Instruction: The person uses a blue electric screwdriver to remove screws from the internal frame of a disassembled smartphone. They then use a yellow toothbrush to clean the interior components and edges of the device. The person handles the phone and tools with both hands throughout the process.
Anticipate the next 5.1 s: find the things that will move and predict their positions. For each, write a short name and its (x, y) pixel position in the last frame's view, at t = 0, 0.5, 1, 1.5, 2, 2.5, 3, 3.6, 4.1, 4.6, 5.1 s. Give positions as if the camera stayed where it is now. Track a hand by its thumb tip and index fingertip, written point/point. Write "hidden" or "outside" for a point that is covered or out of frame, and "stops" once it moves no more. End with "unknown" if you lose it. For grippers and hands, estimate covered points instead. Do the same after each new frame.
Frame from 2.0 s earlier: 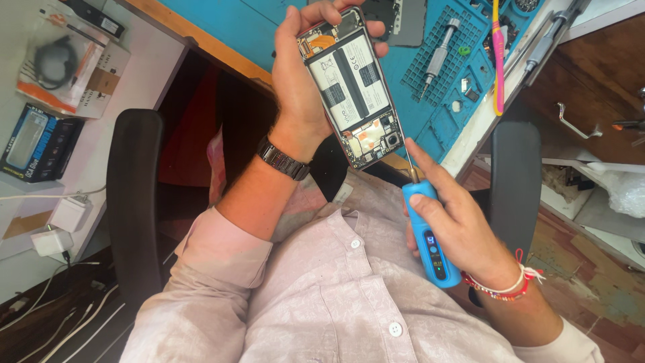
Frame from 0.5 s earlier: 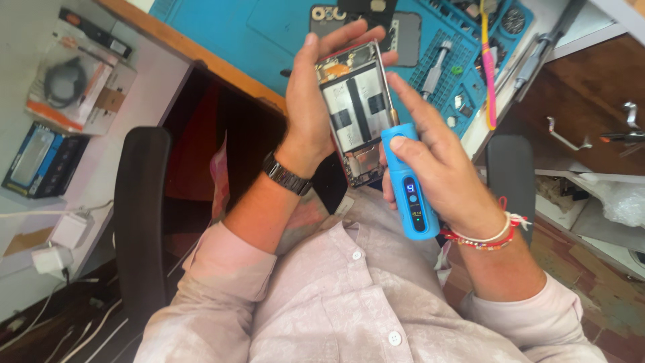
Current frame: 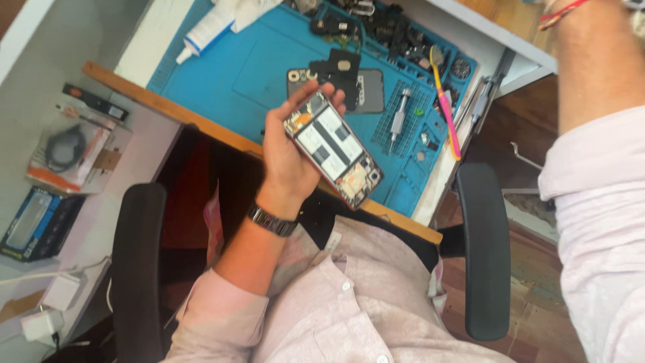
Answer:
opened red smartphone with exposed battery: (334, 149) (347, 170) (344, 104) (346, 111) (350, 113) (347, 110) (347, 111) (346, 107) (352, 105) (353, 107) (356, 111)
small flat metal blade: hidden hidden hidden (384, 58) (388, 57) (365, 79) (363, 78) (346, 100) (324, 131) (313, 141) (317, 142)
left hand: (287, 104)/(317, 83) (311, 124)/(333, 137) (321, 144)/(316, 103) (332, 147)/(323, 108) (334, 149)/(327, 110) (335, 149)/(328, 112) (335, 151)/(329, 114) (336, 152)/(331, 117) (336, 150)/(329, 112) (334, 144)/(333, 111) (338, 145)/(340, 113)

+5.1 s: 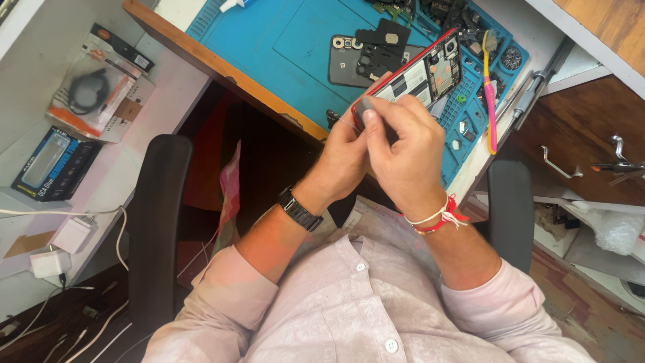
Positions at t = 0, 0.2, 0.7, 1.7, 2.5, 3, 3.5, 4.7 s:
opened red smartphone with exposed battery: (408, 81) (408, 81) (413, 89) (413, 109) (415, 111) (417, 114) (418, 113) (429, 131)
small flat metal blade: (364, 108) (364, 108) (367, 113) (371, 124) hidden hidden outside outside
yellow and pink toothbrush: (490, 92) (490, 92) (490, 92) (490, 92) (490, 92) (490, 92) (497, 87) (505, 122)
left hand: (383, 116)/(388, 82) (381, 115)/(387, 79) (388, 117)/(394, 85) (352, 99)/(398, 104) (356, 95)/(403, 92) (358, 93)/(404, 91) (358, 91)/(400, 83) (386, 108)/(414, 97)
right hand: (369, 116)/(370, 102) (370, 115)/(373, 102) (373, 121)/(369, 105) (378, 137)/(372, 123) (413, 286)/(418, 273) (634, 41)/outside (503, 92)/(507, 85) (509, 153)/(490, 119)

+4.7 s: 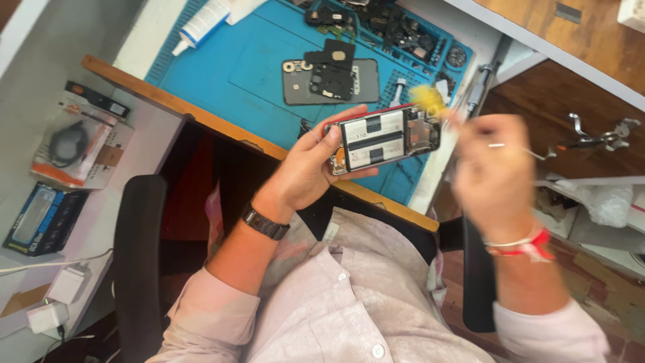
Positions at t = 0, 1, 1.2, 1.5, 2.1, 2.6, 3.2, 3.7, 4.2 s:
opened red smartphone with exposed battery: (382, 139) (369, 118) (372, 118) (369, 119) (370, 120) (367, 123) (368, 136) (373, 180) (375, 188)
yellow and pink toothbrush: (450, 120) (442, 183) (423, 191) (431, 185) (458, 135) (425, 94) (440, 107) (427, 168) (475, 160)
left hand: (336, 124)/(364, 109) (310, 112)/(339, 97) (310, 113)/(340, 96) (309, 114)/(339, 98) (309, 119)/(338, 101) (311, 121)/(342, 101) (303, 130)/(341, 114) (310, 172)/(347, 155) (309, 180)/(350, 164)
right hand: (461, 148)/(434, 120) (428, 189)/(427, 185) (408, 202)/(415, 188) (418, 194)/(421, 186) (427, 147)/(425, 132) (396, 106)/(406, 92) (401, 125)/(421, 101) (408, 165)/(411, 147) (431, 168)/(451, 138)

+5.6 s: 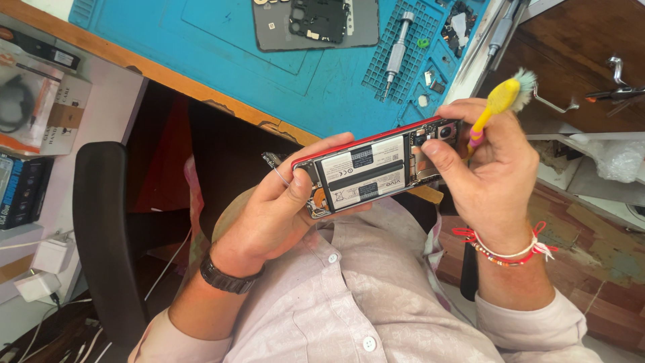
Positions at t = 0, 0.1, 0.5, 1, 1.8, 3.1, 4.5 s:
opened red smartphone with exposed battery: (377, 167) (376, 168) (377, 169) (378, 171) (379, 171) (385, 174) (346, 122)
yellow and pink toothbrush: (481, 125) (481, 124) (482, 126) (478, 128) (478, 128) (472, 119) (468, 76)
left hand: (299, 170)/(347, 141) (299, 170)/(347, 141) (302, 171)/(350, 142) (303, 172)/(350, 143) (305, 173)/(353, 145) (317, 179)/(361, 150) (260, 101)/(313, 89)
right hand: (429, 145)/(447, 115) (428, 142)/(447, 115) (430, 143)/(446, 119) (428, 148)/(444, 121) (433, 148)/(445, 119) (435, 150)/(432, 132) (476, 95)/(445, 64)

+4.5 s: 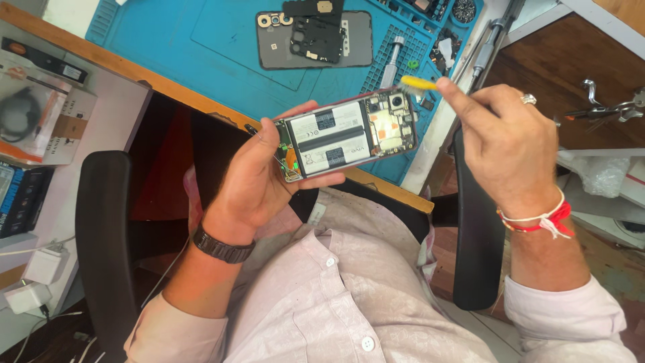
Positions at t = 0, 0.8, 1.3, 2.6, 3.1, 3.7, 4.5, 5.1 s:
opened red smartphone with exposed battery: (345, 136) (346, 121) (369, 105) (377, 123) (375, 123) (400, 114) (529, 111) (438, 79)
yellow and pink toothbrush: (459, 94) (486, 130) (380, 188) (380, 154) (377, 178) (497, 99) (573, 183) (541, 86)
left hand: (263, 116)/(314, 105) (263, 101)/(318, 92) (278, 97)/(330, 80) (276, 100)/(350, 94) (273, 101)/(348, 95) (247, 94)/(354, 78) (322, 132)/(444, 139) (351, 200)/(311, 127)
right hand: (466, 111)/(437, 83) (480, 151)/(472, 127) (393, 194)/(388, 185) (390, 179)/(363, 146) (387, 204)/(381, 188) (478, 95)/(469, 79) (591, 97)/(566, 87) (532, 66)/(509, 60)

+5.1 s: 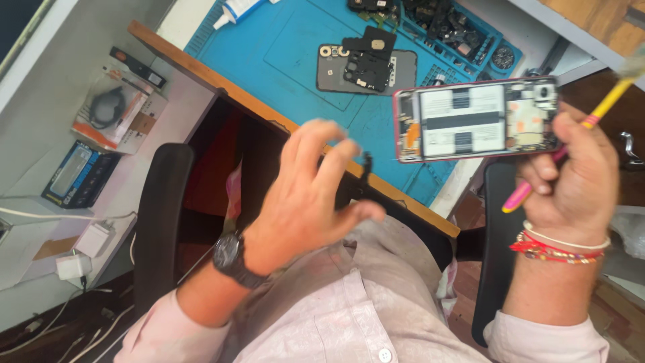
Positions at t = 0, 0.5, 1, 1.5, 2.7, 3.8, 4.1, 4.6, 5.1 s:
opened red smartphone with exposed battery: (476, 120) (452, 85) (459, 79) (459, 87) (463, 96) (479, 70) (463, 74) (446, 83) (437, 98)
yellow and pink toothbrush: (577, 136) (540, 97) (530, 99) (535, 101) (528, 98) (528, 97) (510, 101) (488, 105) (486, 106)
left hand: (386, 219)/(360, 149) (417, 131)/(408, 58) (435, 144)/(412, 84) (435, 163)/(417, 104) (437, 177)/(433, 132) (419, 146)/(398, 80) (413, 91)/(404, 61) (451, 60)/(433, 8) (448, 70)/(441, 53)
right hand: (568, 117)/(546, 110) (555, 79)/(517, 71) (513, 91)/(505, 74) (520, 92)/(507, 75) (523, 86)/(510, 76) (507, 89)/(518, 54) (488, 91)/(494, 58) (464, 105)/(470, 73) (467, 102)/(466, 88)

